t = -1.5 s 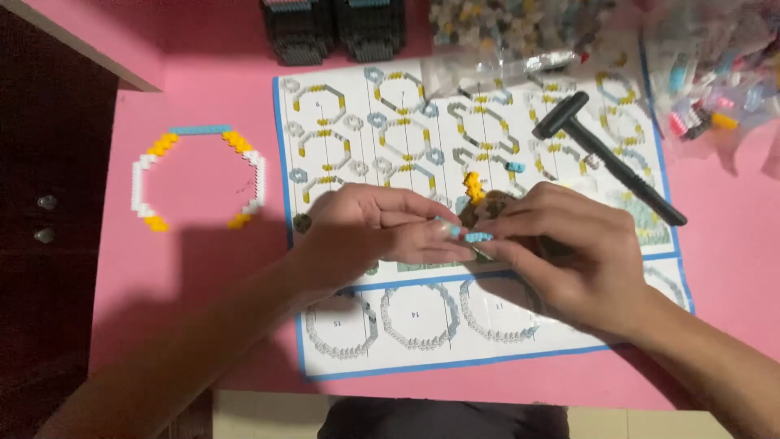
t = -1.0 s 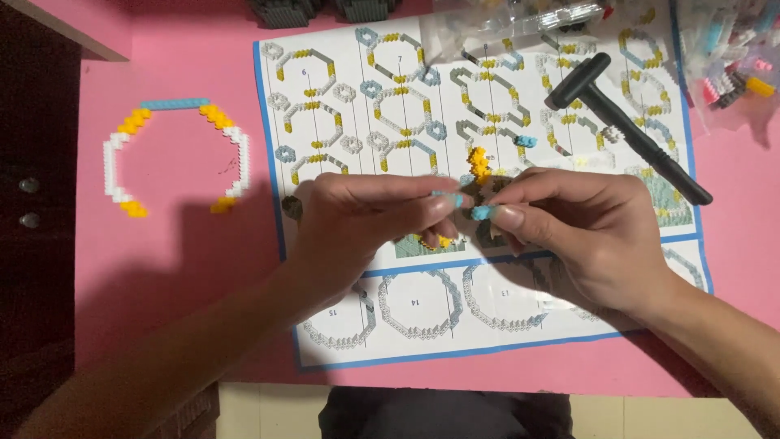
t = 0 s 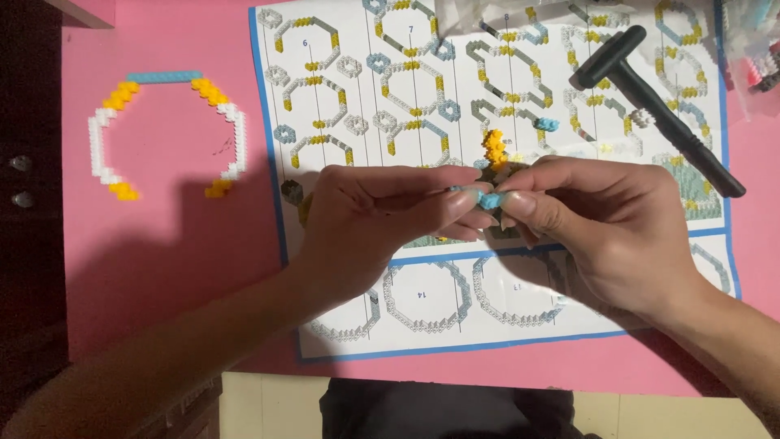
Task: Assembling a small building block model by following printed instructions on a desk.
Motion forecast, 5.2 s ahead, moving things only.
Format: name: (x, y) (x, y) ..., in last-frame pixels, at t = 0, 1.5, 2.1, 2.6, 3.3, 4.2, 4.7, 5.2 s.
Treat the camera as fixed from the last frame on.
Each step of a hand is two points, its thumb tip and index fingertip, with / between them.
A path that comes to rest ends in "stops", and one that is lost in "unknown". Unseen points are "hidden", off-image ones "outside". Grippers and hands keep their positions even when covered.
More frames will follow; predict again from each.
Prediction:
light blue block strip: (469, 193) (472, 205) (406, 139) (411, 139) (459, 201) (448, 188) (447, 194) (449, 198)
small light blue block: hidden hidden hidden hidden (528, 237) (500, 209) (491, 207) (492, 207)
left hand: (459, 203)/(477, 179) (477, 215)/(481, 187) (421, 154)/(448, 147) (436, 155)/(445, 145) (478, 217)/(484, 202) (459, 195)/(476, 179) (458, 200)/(473, 184) (463, 209)/(477, 192)
right hand: (514, 203)/(503, 190) (511, 218)/(508, 215) outside outside (531, 257)/(542, 243) (518, 213)/(504, 208) (508, 214)/(500, 209) (511, 212)/(502, 206)

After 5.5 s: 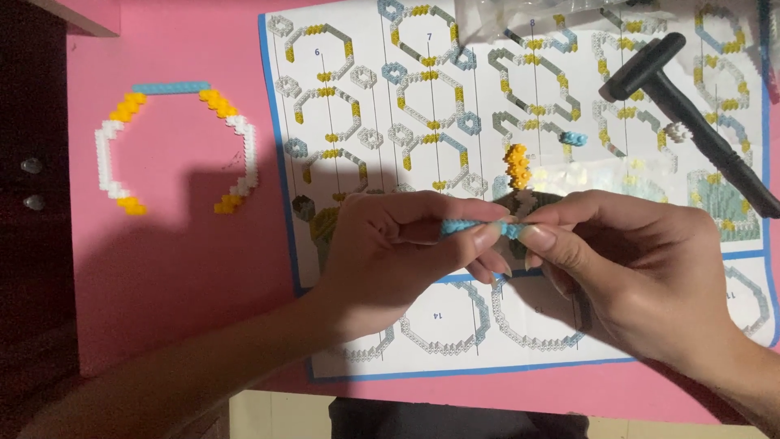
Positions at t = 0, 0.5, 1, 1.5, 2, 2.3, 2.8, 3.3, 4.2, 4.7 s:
light blue block strip: (472, 227) (473, 232) (473, 237) (492, 250) (485, 254) (454, 201) (489, 193) (471, 216) (474, 223) (478, 229)
small light blue block: (574, 139) (574, 139) (574, 139) (574, 139) (574, 139) (572, 136) (555, 180) (556, 182) hidden hidden
left hand: (485, 241)/(502, 218) (484, 244)/(501, 223) (487, 250)/(503, 229) (508, 268)/(510, 244) (518, 264)/(509, 258) (478, 215)/(483, 205) (478, 208)/(505, 177) (476, 198)/(498, 178) (487, 218)/(490, 204) (491, 223)/(492, 209)
right hand: (534, 232)/(523, 233) (530, 236)/(526, 240) (526, 238)/(521, 236) (539, 280)/(541, 261) (550, 300)/(552, 258) (596, 149)/(599, 129) (572, 204)/(580, 191) (578, 201)/(573, 186) outside outside/(708, 26)

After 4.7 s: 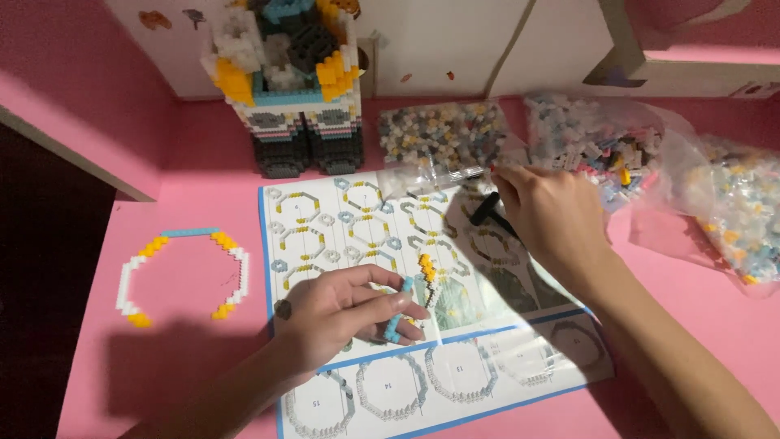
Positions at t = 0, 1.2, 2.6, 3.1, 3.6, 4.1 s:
tiny light blue block: hidden hidden hidden hidden (456, 269) (447, 298)
left hand: (404, 302)/(407, 296) (412, 319)/(418, 307) (409, 318)/(417, 306) (408, 316)/(417, 301) (412, 309)/(414, 306) (408, 308)/(413, 293)
right hand: (498, 176)/(504, 191) (491, 165)/(508, 193) (482, 178)/(488, 174) (469, 238)/(483, 246) (475, 280)/(461, 263) (458, 301)/(454, 296)

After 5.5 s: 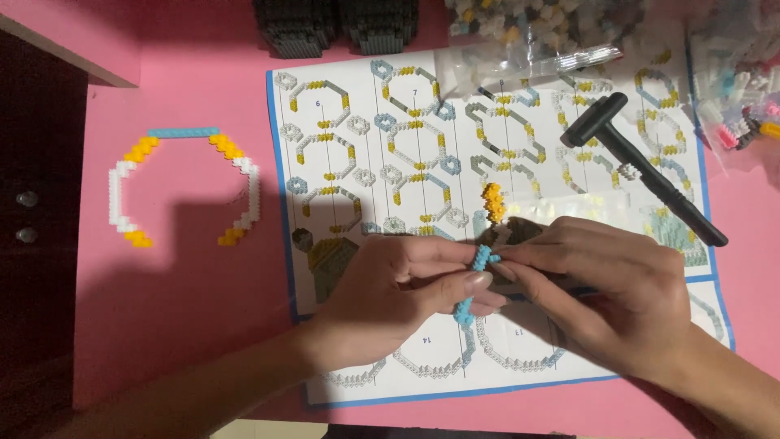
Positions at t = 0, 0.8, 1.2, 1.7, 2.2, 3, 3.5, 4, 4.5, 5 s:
light blue block strip: (473, 283) (473, 280) (473, 285) (476, 286) (476, 286) (477, 287) (517, 243) (520, 258) (516, 280) (507, 271)
left hand: (484, 283)/(496, 265) (479, 280)/(491, 240) (481, 286)/(497, 249) (484, 288)/(499, 256) (485, 288)/(498, 259) (484, 284)/(485, 211) (474, 253)/(488, 266) (473, 272)/(478, 258) (474, 277)/(470, 291) (478, 277)/(463, 281)
right hand: (503, 274)/(497, 253) (514, 263)/(499, 259) (511, 262)/(498, 258) (515, 265)/(503, 257) (510, 264)/(499, 261) (525, 255)/(500, 258) (563, 221)/(557, 226) (557, 269)/(568, 275) (547, 299)/(558, 303) (548, 280)/(553, 287)

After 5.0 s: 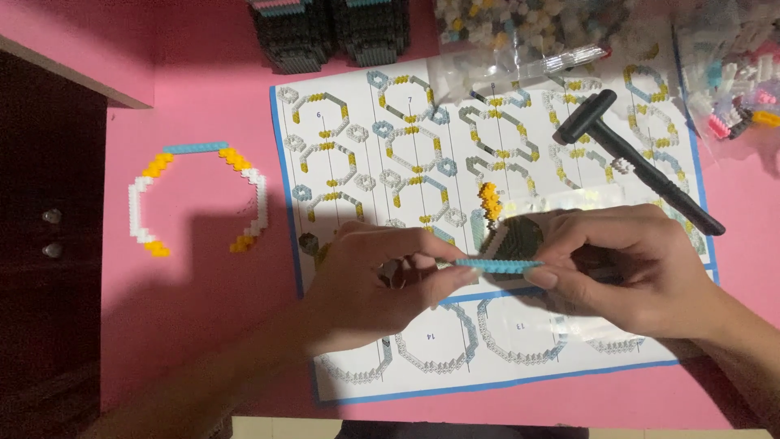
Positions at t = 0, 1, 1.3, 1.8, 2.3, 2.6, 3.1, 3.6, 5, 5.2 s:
light blue block strip: (497, 265) (406, 162) (406, 158) (435, 214) (445, 217) (449, 218) (448, 218) (454, 223) stops
yellow and white curved block segment: hidden (489, 246) (486, 260) (497, 270) (493, 249) (494, 244) (497, 242) (496, 240) (506, 247) (509, 247)
left hand: (469, 271)/(455, 275) (401, 182)/(399, 174) (397, 174)/(399, 156) (431, 220)/(419, 207) (439, 223)/(433, 211) (439, 215)/(423, 215) (442, 215)/(422, 215) (445, 217)/(431, 223) (449, 219)/(434, 223) (456, 227)/(444, 215)
right hand: (537, 272)/(542, 278) (466, 303)/(503, 198) (481, 307)/(477, 213) (487, 303)/(492, 227) (490, 268)/(496, 233) (490, 257)/(502, 236) (486, 262)/(504, 231) (489, 253)/(506, 234) (482, 264)/(508, 231) (482, 254)/(498, 221)

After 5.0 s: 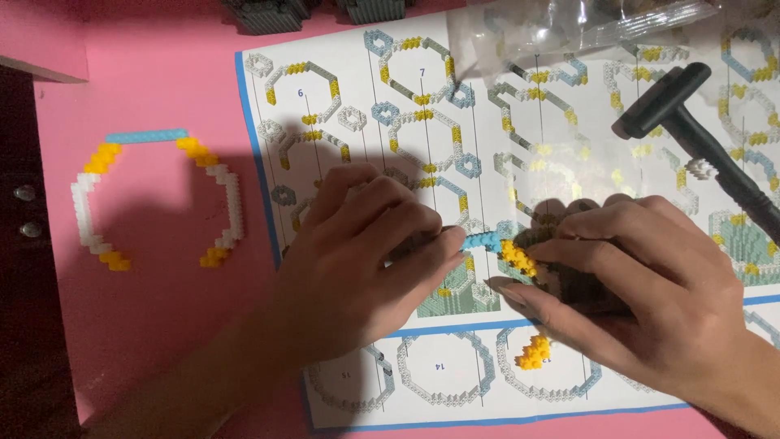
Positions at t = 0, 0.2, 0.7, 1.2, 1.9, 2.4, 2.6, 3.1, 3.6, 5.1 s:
light blue block strip: (469, 241) (474, 242) (487, 241) (485, 245) (486, 243) (485, 244) (485, 244) (485, 244) (484, 245) (461, 262)
yellow and white curved block segment: (534, 273) (539, 276) (532, 265) (521, 261) (519, 259) (518, 259) (516, 258) (517, 259) (534, 273) (544, 318)
left hand: (462, 231)/(442, 245) (470, 242)/(456, 237) (475, 235)/(468, 241) (471, 236)/(465, 243) (467, 229)/(464, 249) (468, 231)/(462, 249) (468, 231)/(462, 247) (465, 230)/(462, 247) (461, 232)/(466, 247) (487, 302)/(441, 244)
right hand: (501, 291)/(539, 253) (503, 280)/(526, 239) (497, 277)/(528, 238) (508, 274)/(530, 250) (500, 274)/(528, 248) (504, 276)/(527, 249) (501, 272)/(524, 248) (498, 276)/(531, 247) (516, 311)/(533, 238) (547, 304)/(510, 257)

